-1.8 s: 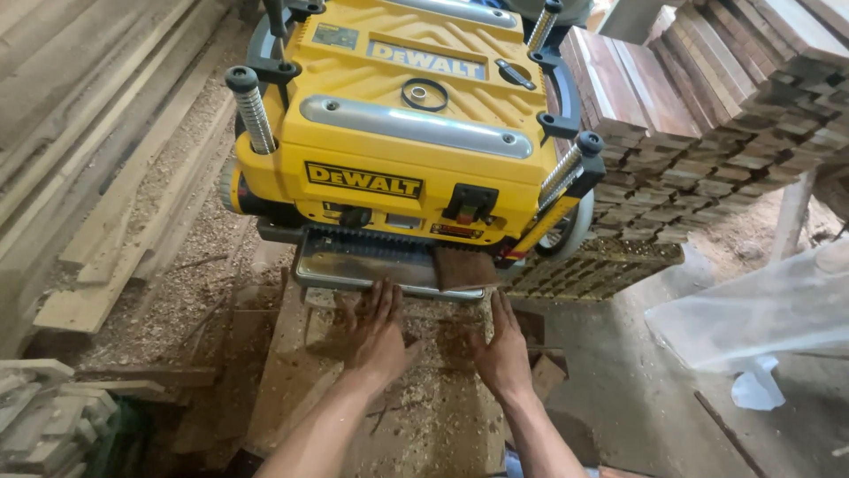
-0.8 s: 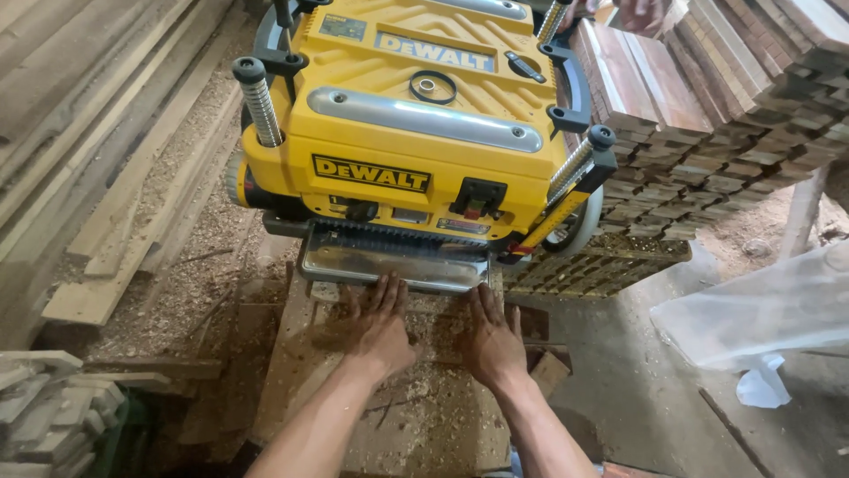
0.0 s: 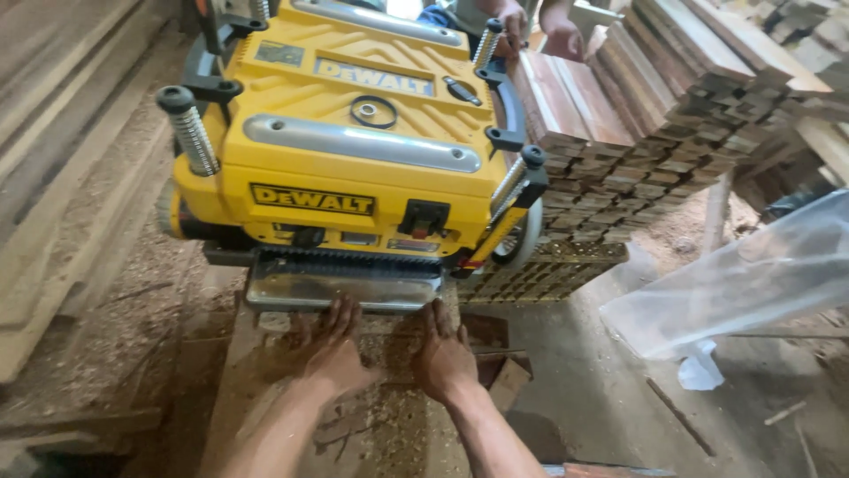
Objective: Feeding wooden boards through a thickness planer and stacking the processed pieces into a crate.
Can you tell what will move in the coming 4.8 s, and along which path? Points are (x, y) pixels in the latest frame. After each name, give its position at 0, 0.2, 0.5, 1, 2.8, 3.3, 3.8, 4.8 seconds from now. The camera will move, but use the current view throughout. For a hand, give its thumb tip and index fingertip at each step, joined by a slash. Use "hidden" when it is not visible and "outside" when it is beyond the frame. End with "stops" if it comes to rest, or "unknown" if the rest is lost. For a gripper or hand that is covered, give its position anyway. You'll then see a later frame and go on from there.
left hand: (392, 370)/(354, 300) (388, 368)/(356, 299) (386, 366)/(356, 300) (388, 367)/(356, 300) outside outside outside outside
right hand: (418, 351)/(429, 303) (422, 352)/(430, 303) (430, 356)/(431, 302) (428, 354)/(430, 302) outside outside outside outside

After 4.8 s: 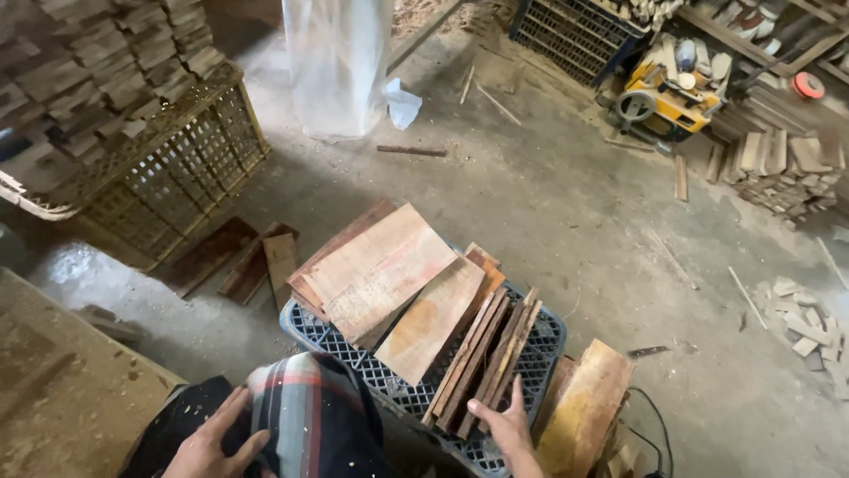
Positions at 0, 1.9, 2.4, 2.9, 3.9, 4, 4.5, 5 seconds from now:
dark brown wooden board: (509, 358) (416, 334) (133, 348) outside outside outside outside outside
left hand: (264, 439)/(247, 392) (402, 375)/(395, 324) (154, 441)/(128, 413) outside unknown

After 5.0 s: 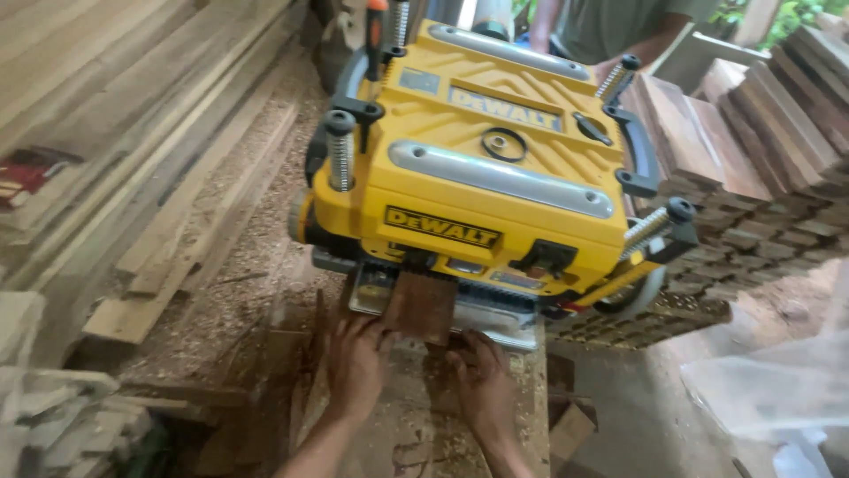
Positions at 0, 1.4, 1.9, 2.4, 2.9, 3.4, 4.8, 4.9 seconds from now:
dark brown wooden board: (422, 307) (440, 296) (437, 297) (439, 289) (435, 293) (429, 291) (430, 292) (428, 298)
planer height crank wheel: (630, 289) (645, 275) (640, 276) (644, 274) (634, 285) stops
left hand: (395, 333)/(391, 322) (444, 327)/(439, 310) (442, 318)/(435, 307) (447, 313)/(431, 304) (442, 314)/(416, 304) (436, 312)/(390, 288) (409, 303)/(388, 292) (407, 302)/(387, 293)
right hand: (456, 354)/(465, 333) (652, 221)/(651, 242) (678, 301)/(673, 312) (663, 271)/(640, 300) (654, 243)/(637, 253) (555, 315)/(578, 315) (446, 312)/(465, 326) (444, 312)/(467, 315)

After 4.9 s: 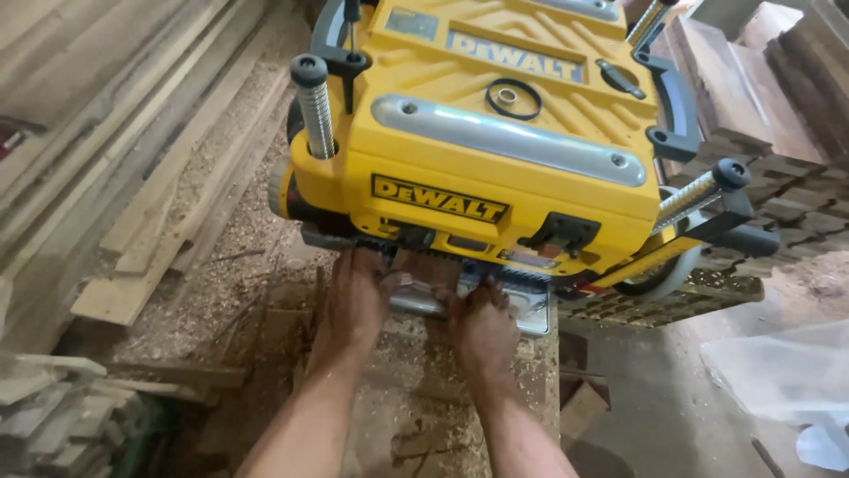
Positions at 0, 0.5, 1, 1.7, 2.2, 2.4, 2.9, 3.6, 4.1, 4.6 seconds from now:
planer height crank wheel: (658, 255) (658, 255) (658, 255) (666, 254) (663, 231) (663, 251) (656, 251) (662, 252) (663, 247) (661, 245)
left hand: (403, 275)/(380, 265) (408, 273)/(392, 255) (439, 280)/(389, 266) (447, 279)/(398, 269) (447, 277)/(393, 271) (457, 274)/(401, 262) (454, 272)/(394, 253) (435, 258)/(382, 258) (496, 320)/(449, 264) (500, 336)/(452, 261)
right hand: (443, 286)/(469, 290) (447, 281)/(464, 300) (640, 271)/(621, 278) (635, 291)/(627, 281) (699, 242)/(674, 259) (658, 290)/(643, 289) (668, 274)/(669, 272) (677, 274)/(657, 284) (679, 272)/(664, 276) (691, 204)/(671, 217)

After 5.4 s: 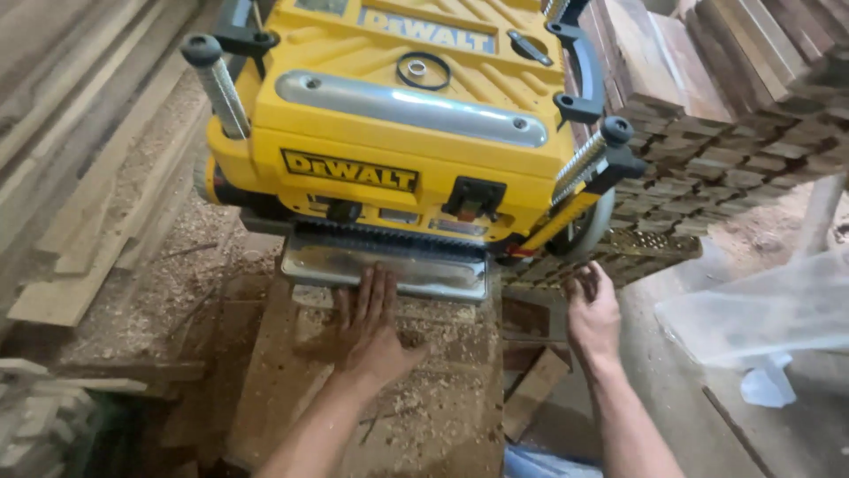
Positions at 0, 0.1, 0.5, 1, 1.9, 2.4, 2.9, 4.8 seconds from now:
left hand: (436, 346)/(392, 272) (436, 346)/(392, 272) (438, 346)/(398, 271) (435, 348)/(397, 274) (426, 361)/(409, 282) (497, 406)/(488, 354) outside outside
right hand: (575, 282)/(591, 265) (559, 306)/(578, 290) (436, 433)/(469, 387) (440, 447)/(467, 390) (441, 432)/(443, 438) outside outside outside

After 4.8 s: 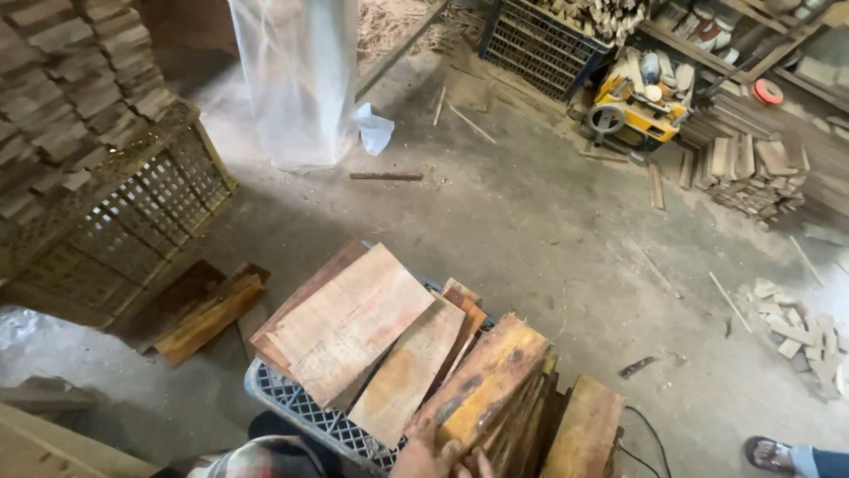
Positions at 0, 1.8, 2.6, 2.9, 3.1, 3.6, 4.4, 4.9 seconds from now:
orange board with dark stains: (488, 385) (206, 319) (180, 341) stops
golden-orange wooden board: hidden (472, 368) (473, 368) (467, 351) (468, 353) (449, 372) (373, 350) (233, 308)
left hand: (456, 440)/(438, 427) (159, 356)/(89, 349) (428, 434)/(408, 427) (426, 405)/(425, 407) (434, 407)/(434, 408) (426, 384)/(437, 391) (326, 389)/(333, 379) (199, 379)/(169, 379)
right hand: (464, 460)/(480, 440) (446, 436)/(454, 411) (441, 436)/(482, 424) (419, 401)/(460, 385) (434, 403)/(438, 408) (477, 441)/(486, 412) (377, 433)/(390, 396) (337, 422)/(342, 391)

